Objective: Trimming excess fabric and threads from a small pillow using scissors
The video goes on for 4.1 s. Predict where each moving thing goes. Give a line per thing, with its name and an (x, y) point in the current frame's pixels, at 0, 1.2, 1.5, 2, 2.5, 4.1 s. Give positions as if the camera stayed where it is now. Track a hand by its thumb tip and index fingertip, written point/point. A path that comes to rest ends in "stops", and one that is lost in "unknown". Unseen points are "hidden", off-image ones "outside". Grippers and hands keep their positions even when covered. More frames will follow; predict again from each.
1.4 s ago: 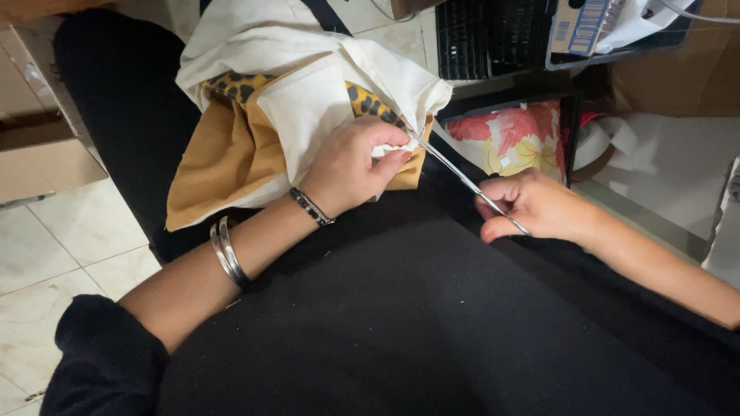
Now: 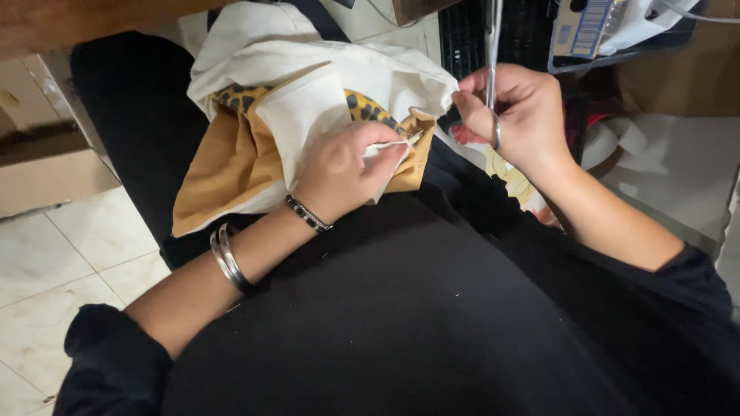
white, mustard and leopard-print fabric pillow cover: (318, 110) (249, 159) (230, 173) (104, 225) (203, 173) hidden
left hand: (406, 153)/(398, 146) (224, 261)/(205, 229) (219, 256)/(165, 235) (22, 316)/(43, 301) (193, 276)/(190, 226) unknown

